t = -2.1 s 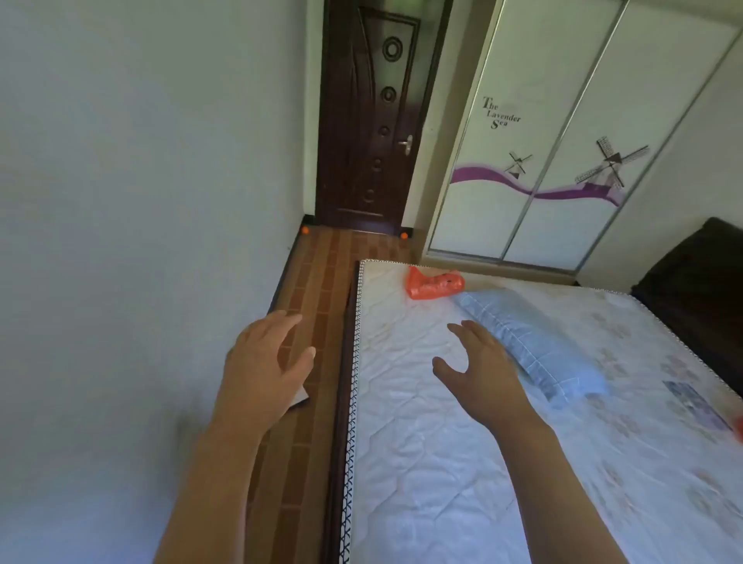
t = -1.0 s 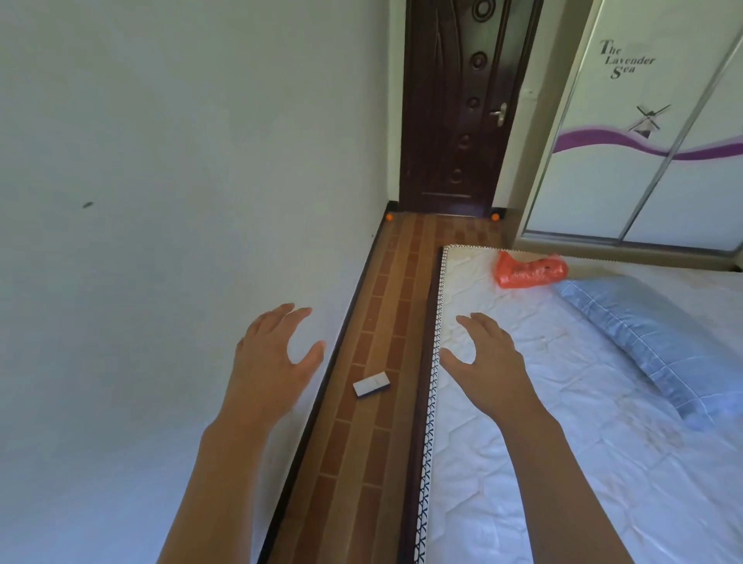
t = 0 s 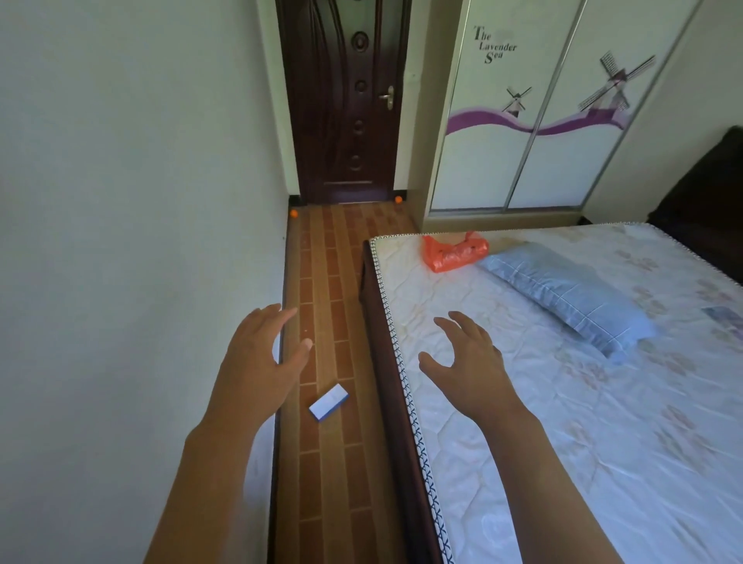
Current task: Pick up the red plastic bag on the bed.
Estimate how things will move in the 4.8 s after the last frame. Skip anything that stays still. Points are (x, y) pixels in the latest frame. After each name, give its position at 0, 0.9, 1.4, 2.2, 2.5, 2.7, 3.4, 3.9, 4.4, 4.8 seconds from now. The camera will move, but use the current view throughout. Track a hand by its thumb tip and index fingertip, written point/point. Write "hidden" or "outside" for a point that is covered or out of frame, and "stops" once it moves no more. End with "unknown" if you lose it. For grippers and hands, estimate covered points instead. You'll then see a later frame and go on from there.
left hand: (310, 339)/(294, 307) (308, 230)/(292, 210) (306, 169)/(292, 163) (310, 147)/(298, 143) (328, 138)/(320, 127) (337, 143)/(330, 133) (354, 134)/(348, 130) (325, 129)/(323, 127) (312, 115)/(311, 113) (313, 107)/(311, 104)
right hand: (422, 350)/(436, 318) (392, 236)/(398, 220) (380, 188)/(391, 174) (363, 156)/(372, 149) (377, 149)/(383, 143) (384, 152)/(389, 146) (391, 141)/(394, 142) (353, 130)/(356, 135) (338, 115)/(343, 121) (339, 112)/(342, 115)

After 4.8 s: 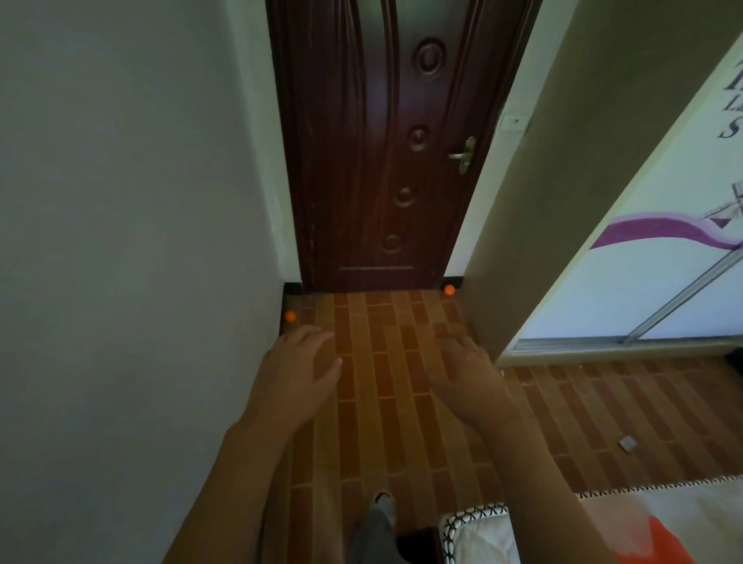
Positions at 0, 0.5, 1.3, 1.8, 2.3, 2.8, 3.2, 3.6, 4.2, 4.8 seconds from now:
left hand: (338, 355)/(332, 328) (375, 239)/(364, 230) (521, 184)/(525, 175) (594, 240)/(604, 236) (614, 253)/(625, 250) (723, 269)/(736, 262) outside outside outside (670, 520)/(702, 544)
right hand: (422, 365)/(425, 344) (436, 252)/(433, 242) (557, 214)/(577, 210) (621, 282)/(648, 301) (641, 296)/(670, 308) outside outside outside (702, 552)/outside (605, 538)/outside

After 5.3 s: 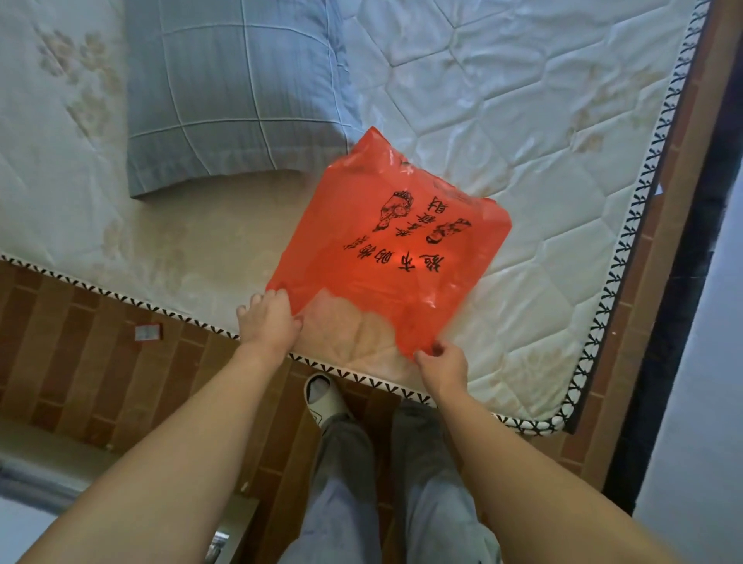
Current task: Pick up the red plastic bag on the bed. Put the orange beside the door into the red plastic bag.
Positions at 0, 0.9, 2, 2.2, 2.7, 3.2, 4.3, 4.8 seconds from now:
left hand: (298, 315)/(287, 305) outside unknown
right hand: (416, 353)/(420, 350) (481, 261)/(482, 265) unknown

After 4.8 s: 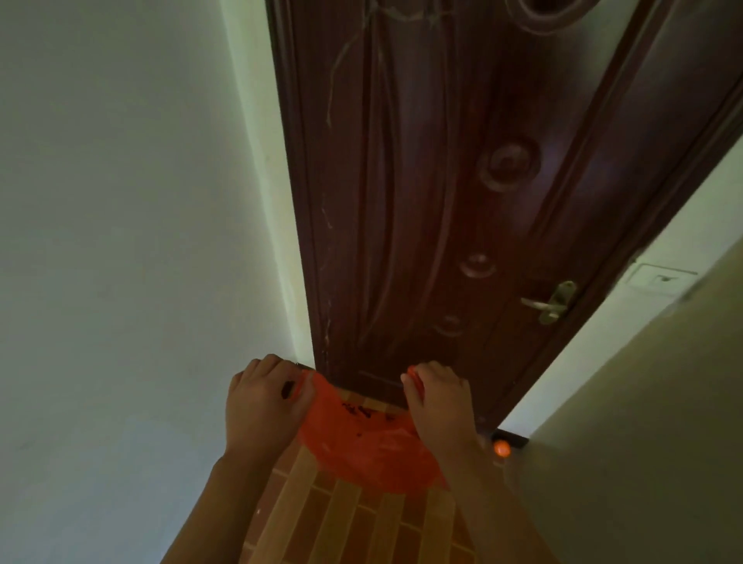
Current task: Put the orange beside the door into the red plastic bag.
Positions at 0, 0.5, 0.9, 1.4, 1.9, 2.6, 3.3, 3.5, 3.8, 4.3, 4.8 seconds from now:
red plastic bag with black print: (366, 442) (269, 407) (285, 366) (319, 364) (332, 391) (309, 419) (312, 420) (310, 416) (309, 418) (317, 429) (328, 436)
left hand: (307, 378)/(303, 382) (234, 349)/(231, 355) (254, 349)/(251, 355) (289, 380)/(284, 386) (300, 413)/(299, 414) (297, 415)/(291, 419) (300, 432)/(291, 436) (292, 429)/(285, 431) (285, 426)/(278, 430) (299, 426)/(312, 413) (318, 444)/(325, 434)
right hand: (408, 375)/(412, 381) (321, 361)/(328, 369) (330, 352)/(335, 355) (336, 376)/(339, 382) (342, 413)/(344, 416) (329, 422)/(336, 428) (328, 433)/(339, 421) (315, 430)/(319, 407) (334, 432)/(316, 416) (327, 422)/(319, 420) (334, 425)/(334, 426)

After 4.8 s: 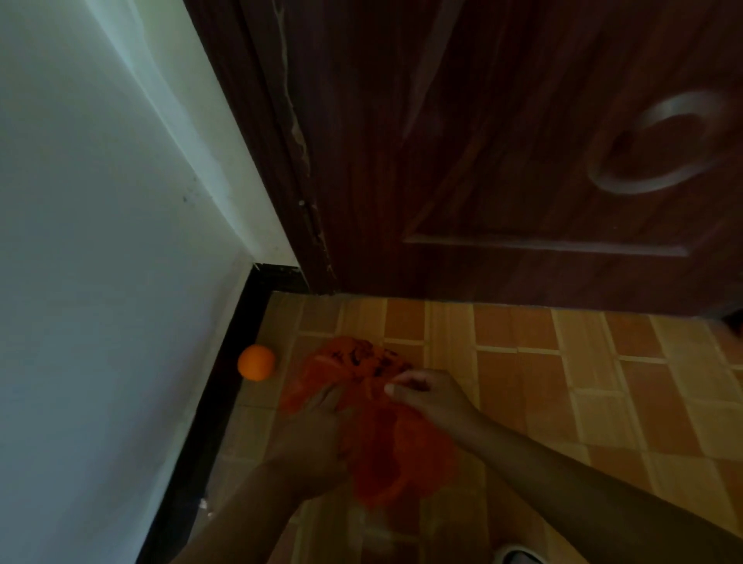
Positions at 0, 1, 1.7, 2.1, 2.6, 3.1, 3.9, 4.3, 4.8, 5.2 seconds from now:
red plastic bag with black print: (377, 419) (406, 398) (390, 434) (391, 435) (389, 417) (397, 452) (392, 442) (385, 429) (375, 450) (375, 450)
left hand: (357, 449)/(367, 413) (348, 451)/(349, 455) (387, 474)/(398, 419) (338, 442)/(335, 394) (347, 419)/(349, 376) (343, 417)/(344, 431) (350, 476)/(341, 402) (354, 435)/(334, 365) (282, 416)/(251, 374) (262, 430)/(231, 395)
right hand: (389, 386)/(387, 386) (460, 408)/(461, 371) (416, 471)/(406, 391) (458, 466)/(435, 397) (414, 434)/(384, 391) (419, 424)/(398, 386) (454, 477)/(430, 402) (415, 441)/(410, 374) (316, 395)/(316, 349) (270, 389)/(254, 345)

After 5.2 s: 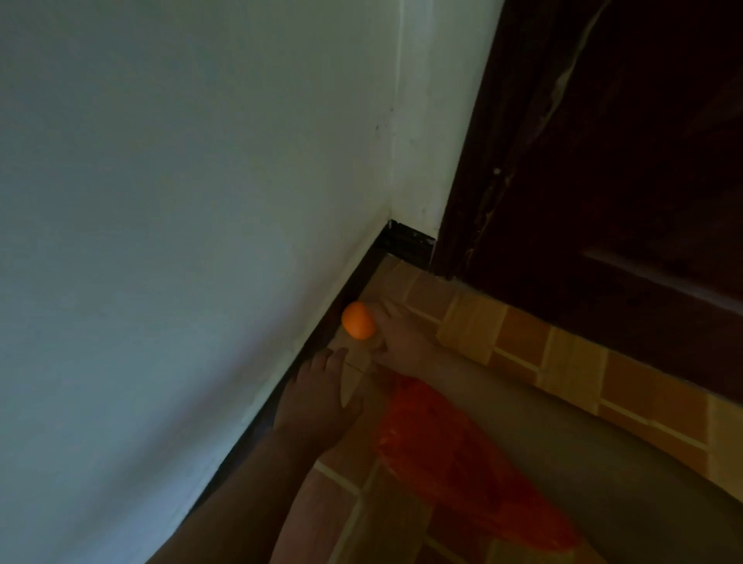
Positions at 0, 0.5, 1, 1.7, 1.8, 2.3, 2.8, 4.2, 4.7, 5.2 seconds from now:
red plastic bag with black print: (455, 465) (455, 465) (455, 465) (463, 446) (462, 445) (470, 453) (466, 442) (497, 428) (483, 427) outside
orange: (360, 320) (368, 320) (482, 393) (409, 451) (407, 457) (416, 442) (411, 453) (486, 436) (507, 448) hidden
left hand: (365, 393)/(341, 344) (361, 392)/(349, 355) (432, 421)/(418, 380) (405, 442)/(402, 431) (407, 435)/(402, 433) (424, 435)/(409, 441) (417, 461)/(405, 414) (496, 412)/(478, 397) (486, 424)/(479, 423) unknown
right hand: (372, 353)/(369, 302) (369, 341)/(368, 304) (480, 417)/(493, 367) (519, 475)/(524, 422) (524, 496)/(534, 436) (540, 514)/(555, 457) (534, 479)/(559, 438) (596, 459)/(583, 448) (554, 466)/(548, 459) unknown

